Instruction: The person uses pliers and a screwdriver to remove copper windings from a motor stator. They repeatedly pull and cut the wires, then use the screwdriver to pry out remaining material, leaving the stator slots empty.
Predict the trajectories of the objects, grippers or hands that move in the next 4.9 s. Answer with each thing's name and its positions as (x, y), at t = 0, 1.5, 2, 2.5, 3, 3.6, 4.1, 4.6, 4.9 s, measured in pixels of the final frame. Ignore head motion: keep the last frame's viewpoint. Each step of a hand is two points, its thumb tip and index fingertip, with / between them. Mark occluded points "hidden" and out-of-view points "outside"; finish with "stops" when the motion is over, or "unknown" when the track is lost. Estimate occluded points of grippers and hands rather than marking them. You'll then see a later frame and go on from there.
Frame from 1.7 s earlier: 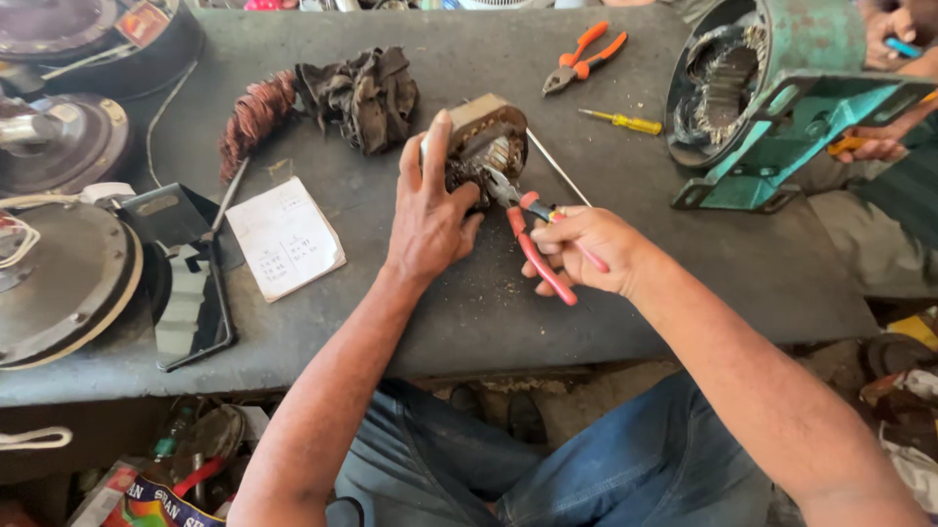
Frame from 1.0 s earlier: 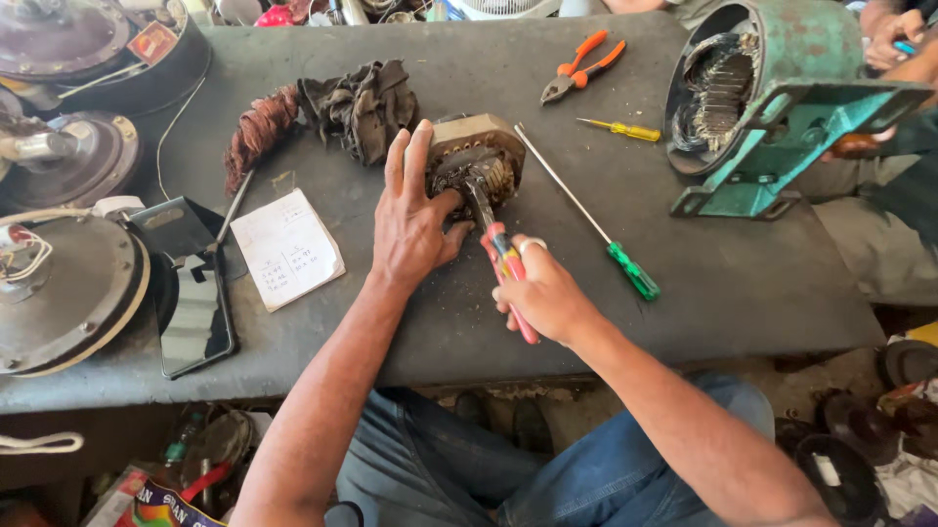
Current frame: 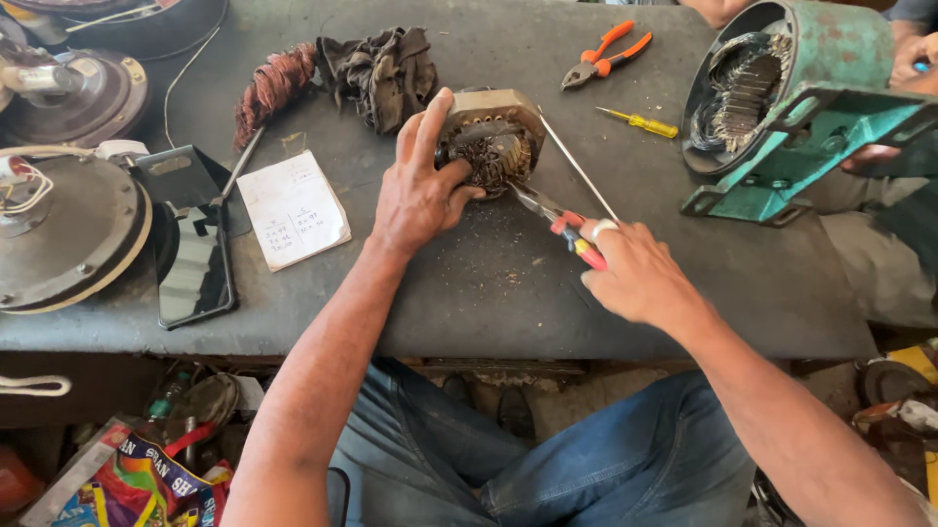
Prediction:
metal motor stator: (494, 135) (475, 113) (474, 118) (470, 113) (471, 111) (470, 120) (468, 113) (475, 104) (477, 102)
red-handled pliers: (566, 225) (529, 208) (533, 214) (530, 209) (530, 208) (537, 208) (531, 202) (541, 198) (550, 189)
bundle of dark copper windings: (481, 158) (467, 148) (470, 153) (466, 146) (470, 141) stops
left hand: (476, 195)/(465, 175) (484, 187)/(465, 156) (478, 182)/(463, 152) (476, 178)/(461, 148) (480, 166)/(454, 146) (476, 166)/(448, 147) (475, 174)/(455, 148) (477, 177)/(465, 148) (478, 176)/(471, 149)
right hand: (596, 277)/(585, 236) (552, 243)/(538, 211) (554, 226)/(544, 223) (542, 244)/(529, 224) (554, 233)/(525, 218) (572, 228)/(551, 231) (543, 227)/(544, 219) (559, 229)/(554, 196) (553, 217)/(558, 200)

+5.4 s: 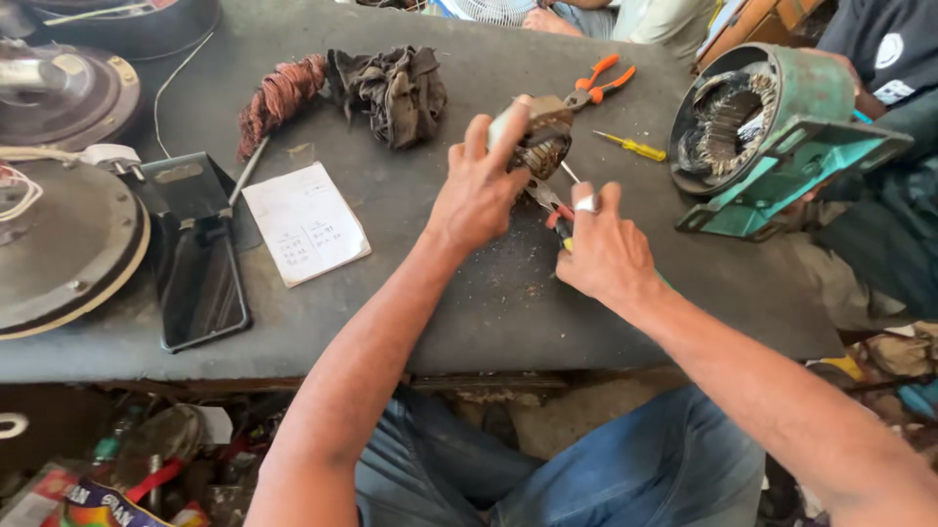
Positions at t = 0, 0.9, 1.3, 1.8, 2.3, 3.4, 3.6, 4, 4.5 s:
metal motor stator: (538, 135) (507, 138) (505, 140) (508, 139) (511, 140) (536, 148) (512, 147) (514, 155) (515, 133)
red-handled pliers: (558, 218) (559, 224) (571, 220) (558, 214) (558, 201) (536, 230) (546, 217) (554, 229) (548, 197)
bundle of dark copper windings: (536, 155) (495, 168) (495, 172) (496, 171) (501, 173) (516, 170) (499, 175) (498, 183) (504, 168)
left hand: (504, 200)/(518, 182) (495, 209)/(495, 180) (492, 209)/(494, 182) (490, 208)/(497, 188) (493, 202)/(503, 179) (486, 206)/(507, 188) (484, 214)/(497, 198) (479, 221)/(494, 203) (486, 200)/(502, 179)
right hand: (570, 248)/(574, 199) (586, 250)/(563, 240) (614, 240)/(576, 228) (580, 225)/(556, 213) (575, 213)/(555, 199) (535, 251)/(529, 239) (553, 241)/(548, 235) (578, 238)/(556, 237) (552, 223)/(537, 210)

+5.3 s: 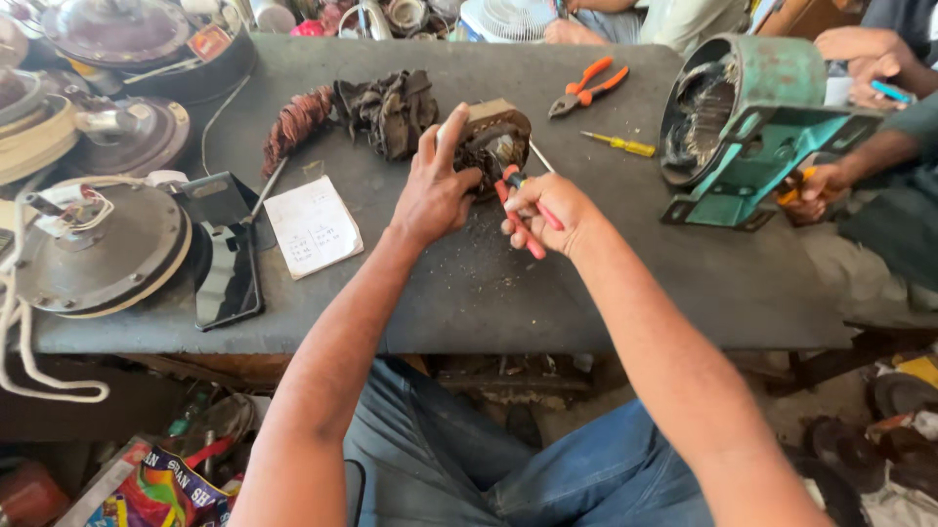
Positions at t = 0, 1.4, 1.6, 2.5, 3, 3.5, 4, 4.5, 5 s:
metal motor stator: (490, 139) (487, 141) (497, 136) (466, 124) stops
red-handled pliers: (511, 187) (596, 184) (594, 166) (620, 133) stops
bundle of dark copper windings: (476, 165) (486, 161) (504, 166) (531, 126) (527, 141) (516, 151) (522, 155) (536, 150) (532, 139)
left hand: (464, 197)/(473, 181) (494, 195)/(483, 173) (518, 199)/(500, 176) (527, 120)/(525, 129) (505, 114)/(526, 139) (549, 178)/(522, 146) (546, 179)/(512, 151) (542, 165)/(531, 148) (538, 167)/(530, 125)
right hand: (509, 204)/(513, 198) (588, 224)/(605, 197) (566, 215)/(581, 165) (545, 125)/(534, 110) (536, 143)/(521, 116) (527, 158)/(532, 133) (529, 156)/(538, 133) (542, 148)/(545, 117) (532, 159)/(524, 112)

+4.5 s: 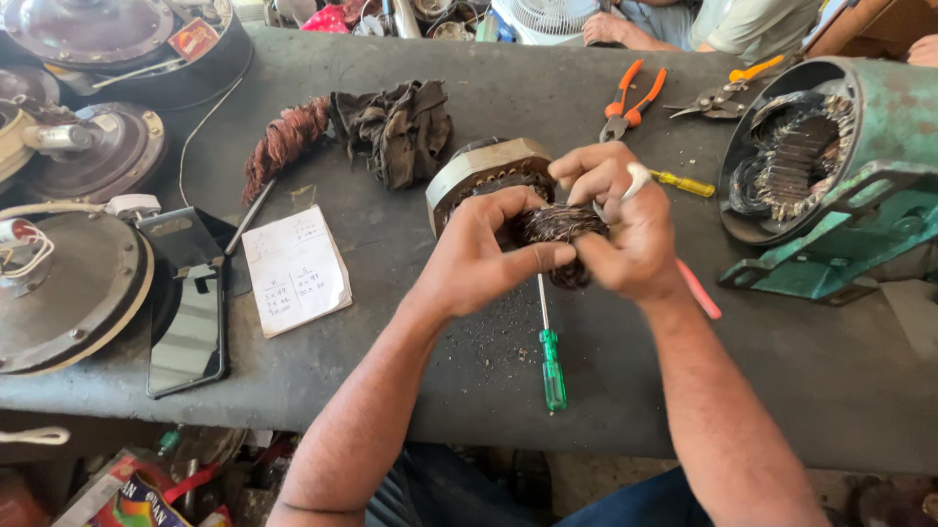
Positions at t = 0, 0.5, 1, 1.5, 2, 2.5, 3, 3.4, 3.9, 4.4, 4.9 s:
metal motor stator: (487, 179) (487, 179) (487, 179) (487, 179) (487, 179) (487, 179) (487, 179) (487, 179) (487, 179) (487, 179) (480, 232)
bundle of dark copper windings: (560, 234) (556, 218) (549, 224) (563, 219) (549, 194) (567, 191) (550, 192) (573, 212) (559, 217) (536, 406) (537, 393)
left hand: (566, 257)/(554, 228) (560, 264)/(554, 200) (586, 283)/(550, 203) (580, 256)/(558, 201) (546, 204)/(525, 147) (555, 222)/(531, 153) (541, 206)/(530, 142) (553, 218)/(550, 179) (525, 223)/(527, 159) (572, 431)/(576, 395) (574, 408)/(570, 372)
right hand: (568, 231)/(576, 196) (555, 239)/(548, 179) (563, 218)/(566, 192) (554, 215)/(567, 183) (587, 201)/(573, 155) (595, 174)/(578, 152) (577, 192)/(575, 132) (573, 200)/(581, 155) (575, 228)/(580, 212) (610, 203)/(608, 193) (511, 244)/(506, 188)

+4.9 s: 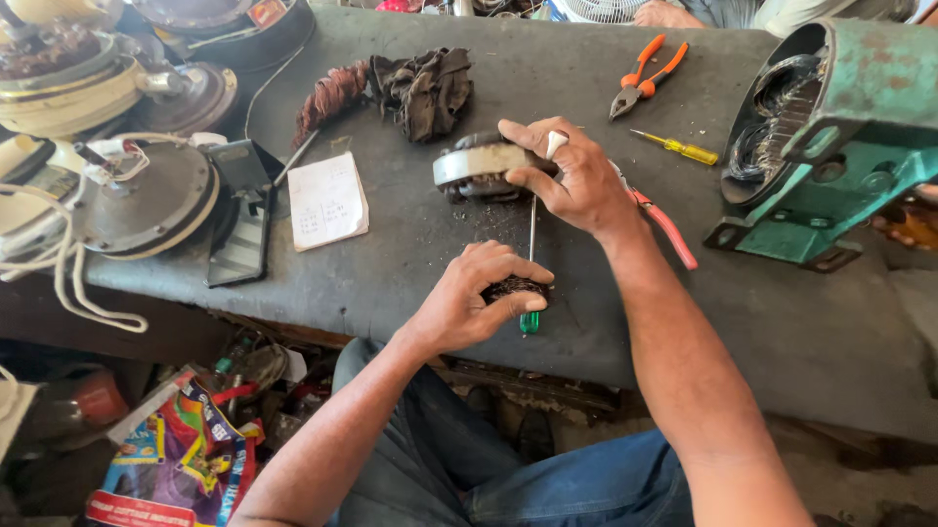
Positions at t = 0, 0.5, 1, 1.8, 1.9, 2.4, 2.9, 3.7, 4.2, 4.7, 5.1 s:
metal motor stator: (491, 167) (529, 121) (508, 130) (535, 112) (525, 119) (505, 134) (484, 139) (521, 115) (532, 121) (527, 124) (505, 130)
bundle of dark copper windings: (513, 290) (507, 291) (465, 304) (403, 361) (397, 365) (314, 386) (332, 393) (367, 239) (377, 171) stops
left hand: (542, 304)/(544, 277) (528, 290)/(529, 271) (502, 319)/(497, 290) (445, 377)/(441, 357) (446, 393)/(437, 370) (372, 397)/(355, 371) (376, 412)/(383, 387) (396, 238)/(391, 233) (459, 149)/(478, 121) (492, 162)/(498, 177) (481, 155)/(477, 187)
right hand: (511, 171)/(511, 123) (571, 95)/(575, 74) (523, 125)/(530, 82) (574, 88)/(571, 60) (563, 101)/(559, 68) (532, 125)/(531, 85) (514, 153)/(535, 96) (559, 97)/(571, 62) (574, 110)/(579, 77) (564, 119)/(571, 82) (546, 132)/(538, 91)

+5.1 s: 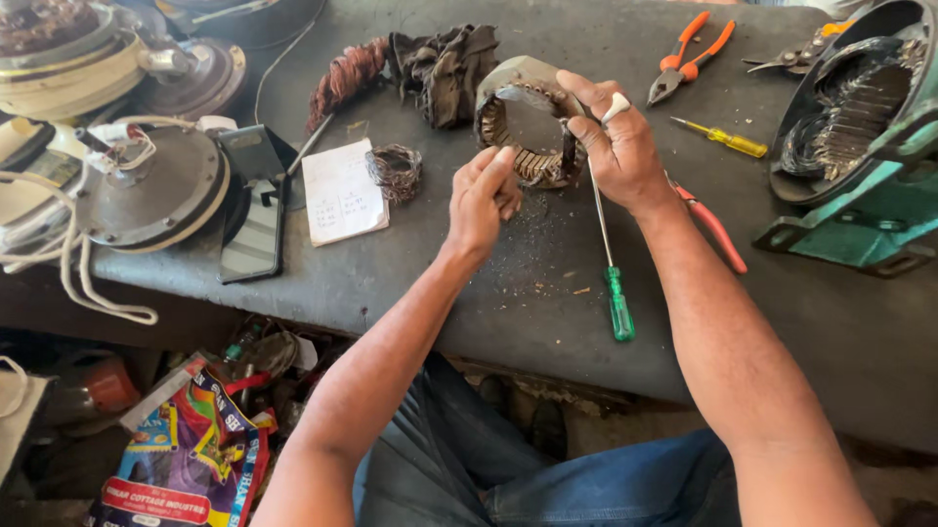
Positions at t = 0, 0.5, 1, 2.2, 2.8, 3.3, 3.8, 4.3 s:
metal motor stator: (528, 123) (511, 148) (511, 153) (514, 160) (535, 175) (519, 151) (555, 140) (530, 164)
bundle of dark copper windings: (394, 171) (394, 171) (394, 171) (413, 130) (392, 123) stops
long green-handled screwdriver: (607, 246) (607, 246) (607, 246) (607, 246) (607, 246) (607, 246) (635, 226) (687, 279)
left hand: (502, 151)/(498, 185) (486, 172)/(487, 206) (464, 196)/(470, 232) (404, 142)/(383, 67) (538, 115)/(522, 130) (530, 152)/(551, 100) (564, 80)/(565, 68) (544, 122)/(560, 103)
right hand: (573, 124)/(565, 80) (553, 144)/(540, 105) (551, 155)/(537, 118) (559, 150)/(539, 119) (580, 210)/(576, 174) (637, 161)/(623, 151) (641, 292)/(671, 253) (724, 380)/(726, 343)

